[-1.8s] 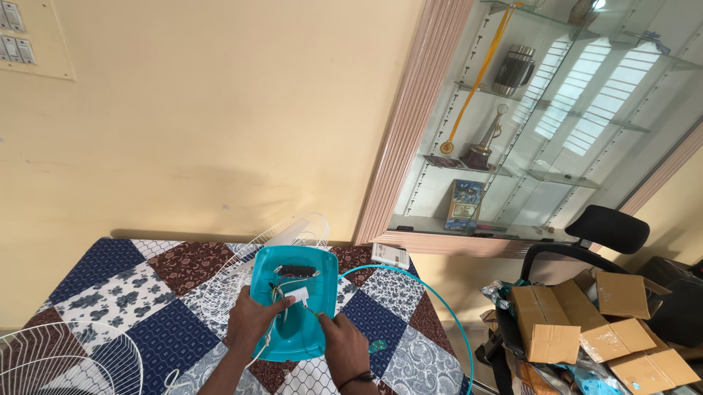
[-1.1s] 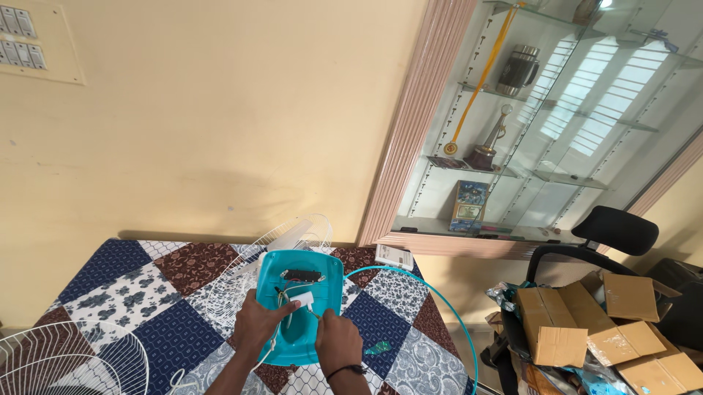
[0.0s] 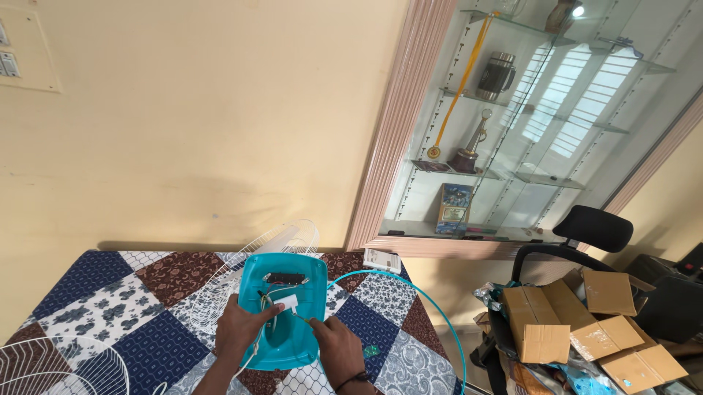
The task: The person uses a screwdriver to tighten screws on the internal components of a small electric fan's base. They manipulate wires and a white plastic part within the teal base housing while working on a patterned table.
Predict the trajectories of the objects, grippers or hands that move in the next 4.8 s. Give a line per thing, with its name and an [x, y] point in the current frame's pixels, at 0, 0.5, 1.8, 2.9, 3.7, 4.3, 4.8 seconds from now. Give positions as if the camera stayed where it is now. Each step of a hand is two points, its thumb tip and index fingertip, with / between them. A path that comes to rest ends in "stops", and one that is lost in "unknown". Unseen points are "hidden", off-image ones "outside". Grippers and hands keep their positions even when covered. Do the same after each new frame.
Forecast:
yellow-handled screwdriver: [308, 321] [309, 320] [316, 328] [303, 321] [308, 325] [321, 328] [309, 327]
right hand: [316, 334]/[312, 321] [314, 328]/[313, 321] [317, 334]/[320, 331] [311, 331]/[307, 324] [313, 323]/[317, 330] [325, 332]/[325, 330] [315, 338]/[313, 327]

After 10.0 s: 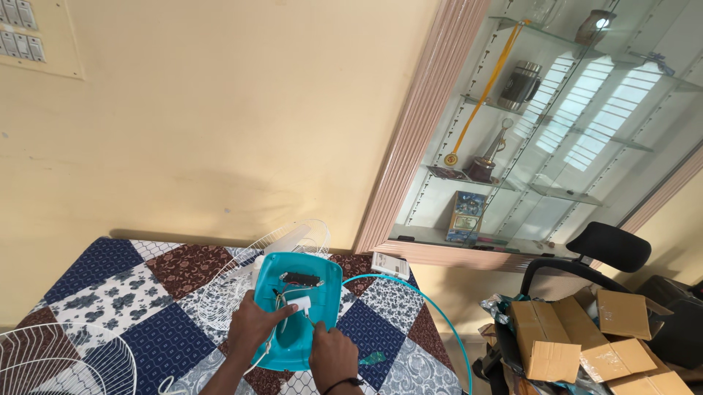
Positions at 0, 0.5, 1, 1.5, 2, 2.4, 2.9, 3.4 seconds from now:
right hand: [316, 335]/[320, 333] [323, 327]/[322, 331] [326, 338]/[328, 323] [326, 336]/[325, 323] [327, 330]/[322, 316] [318, 341]/[317, 328] [317, 335]/[323, 343] [324, 333]/[321, 343]

